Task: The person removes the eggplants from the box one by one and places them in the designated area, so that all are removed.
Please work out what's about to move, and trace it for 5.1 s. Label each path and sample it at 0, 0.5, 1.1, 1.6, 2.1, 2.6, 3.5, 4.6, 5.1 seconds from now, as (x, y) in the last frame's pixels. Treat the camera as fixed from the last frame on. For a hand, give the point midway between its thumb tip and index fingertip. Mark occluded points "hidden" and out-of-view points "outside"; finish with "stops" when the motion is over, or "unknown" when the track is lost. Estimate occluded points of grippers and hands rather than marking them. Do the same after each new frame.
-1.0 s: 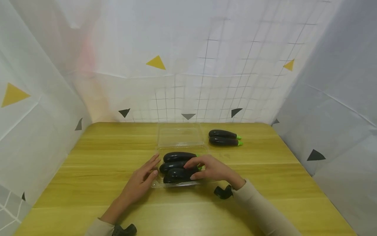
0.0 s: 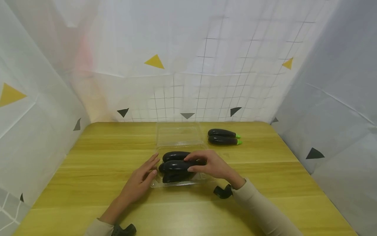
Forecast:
dark purple eggplant: (182, 166) (185, 162) (193, 155) (201, 151) (209, 149) (216, 146) (222, 144) (224, 148) (225, 149)
right hand: (191, 166) (194, 162) (202, 155) (210, 152) (217, 150) (223, 147) (229, 144) (232, 147) (232, 149)

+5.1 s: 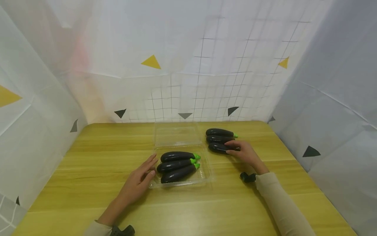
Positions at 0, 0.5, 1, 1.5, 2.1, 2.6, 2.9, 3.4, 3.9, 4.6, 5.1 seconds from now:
right hand: (230, 148) (234, 146) (236, 145) (235, 145) (231, 140) (221, 137) (214, 139) (208, 142) (201, 147) (188, 161) (185, 170)

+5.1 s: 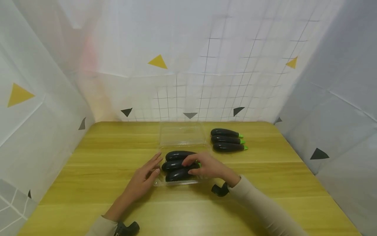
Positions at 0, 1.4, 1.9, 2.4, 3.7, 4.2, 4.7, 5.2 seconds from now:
dark purple eggplant: (183, 174) (182, 171) (183, 167) (192, 164) (203, 159) (209, 158) (214, 155) (221, 151)
right hand: (190, 169) (190, 170) (194, 166) (201, 163) (212, 160) (217, 157) (222, 155) (229, 152)

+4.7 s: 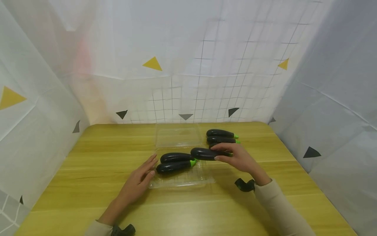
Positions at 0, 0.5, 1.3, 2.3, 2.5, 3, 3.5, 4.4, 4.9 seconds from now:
dark purple eggplant: (209, 155) (217, 151) (225, 150) (226, 155) stops
right hand: (217, 155) (224, 151) (233, 150) (234, 155) (234, 155) (234, 155) (235, 153) (234, 147) (231, 145)

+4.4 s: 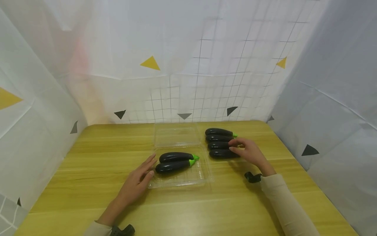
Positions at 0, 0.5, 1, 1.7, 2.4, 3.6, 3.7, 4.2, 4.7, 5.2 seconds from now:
right hand: (233, 146) (230, 144) (224, 144) (205, 144) (187, 147) (177, 161) (177, 163) (177, 169) (176, 169) (178, 164)

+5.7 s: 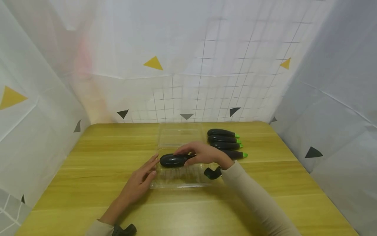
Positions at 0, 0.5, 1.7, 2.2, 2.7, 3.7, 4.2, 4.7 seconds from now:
dark purple eggplant: (178, 161) (185, 158) (201, 154) (205, 153) (212, 150) (224, 155) (227, 158) (229, 161)
right hand: (182, 160) (189, 157) (207, 154) (211, 152) (218, 151) (230, 155) (235, 159) (235, 162)

